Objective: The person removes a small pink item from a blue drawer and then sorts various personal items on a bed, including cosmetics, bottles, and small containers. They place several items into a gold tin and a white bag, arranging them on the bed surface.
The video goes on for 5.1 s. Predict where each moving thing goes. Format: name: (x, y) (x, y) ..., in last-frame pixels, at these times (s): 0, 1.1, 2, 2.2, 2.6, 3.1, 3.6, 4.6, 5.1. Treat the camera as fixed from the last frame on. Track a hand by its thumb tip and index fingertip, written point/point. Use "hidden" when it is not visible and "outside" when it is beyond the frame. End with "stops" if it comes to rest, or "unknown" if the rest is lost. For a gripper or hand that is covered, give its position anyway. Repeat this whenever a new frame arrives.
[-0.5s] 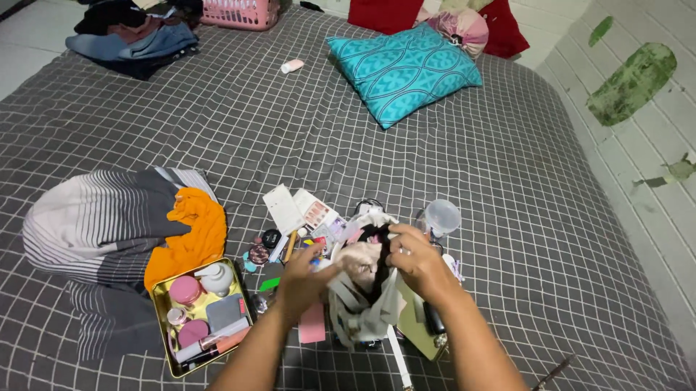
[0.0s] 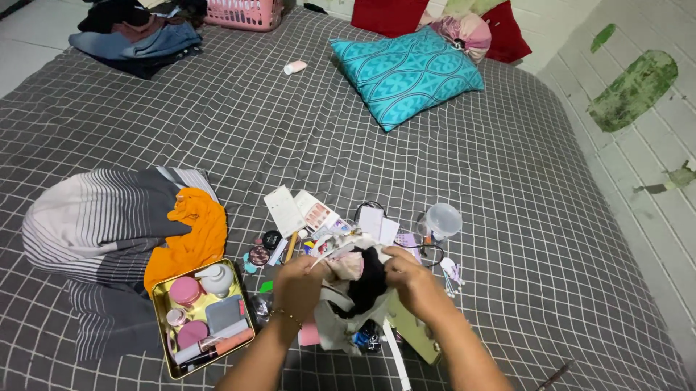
white bag with straps: (352, 291) (317, 301) (327, 297) (318, 313) (325, 285) (317, 285) (324, 287) (349, 287) (350, 295)
round pink mirror: hidden hidden (345, 272) (299, 285) (197, 320) (201, 319) stops
beige cloth piece: hidden hidden hidden hidden hidden hidden hidden (396, 244) (455, 223)
small pale pink fabric item: (346, 265) (379, 259) (379, 259) (379, 259) (379, 259) (379, 259) (379, 259) hidden hidden
left hand: (318, 268)/(325, 275) (284, 292)/(286, 289) (303, 279)/(297, 262) (292, 279)/(289, 288) (200, 314)/(195, 310) (201, 325)/(184, 329) (309, 296)/(297, 268) (317, 305)/(313, 266) (308, 295)/(316, 283)
right hand: (391, 275)/(388, 286) (329, 289)/(325, 277) (349, 265)/(343, 256) (299, 273)/(299, 264) (281, 277)/(281, 267) (291, 279)/(286, 272) (339, 275)/(337, 268) (393, 248)/(392, 234) (461, 225)/(471, 211)

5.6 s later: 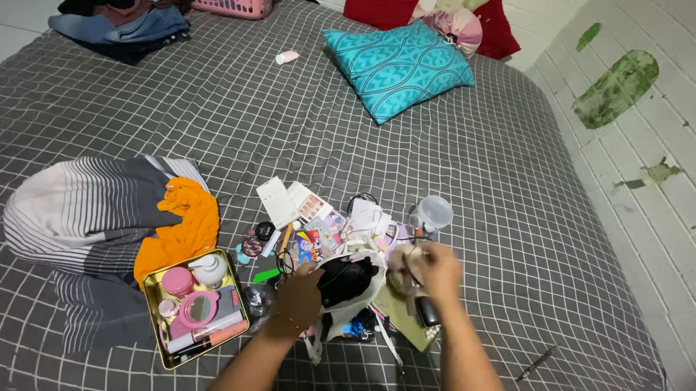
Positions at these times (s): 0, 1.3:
beige cloth piece: (406, 267) (420, 264)
left hand: (308, 292)/(322, 272) (330, 322)/(325, 276)
right hand: (411, 260)/(416, 248) (376, 281)/(371, 275)

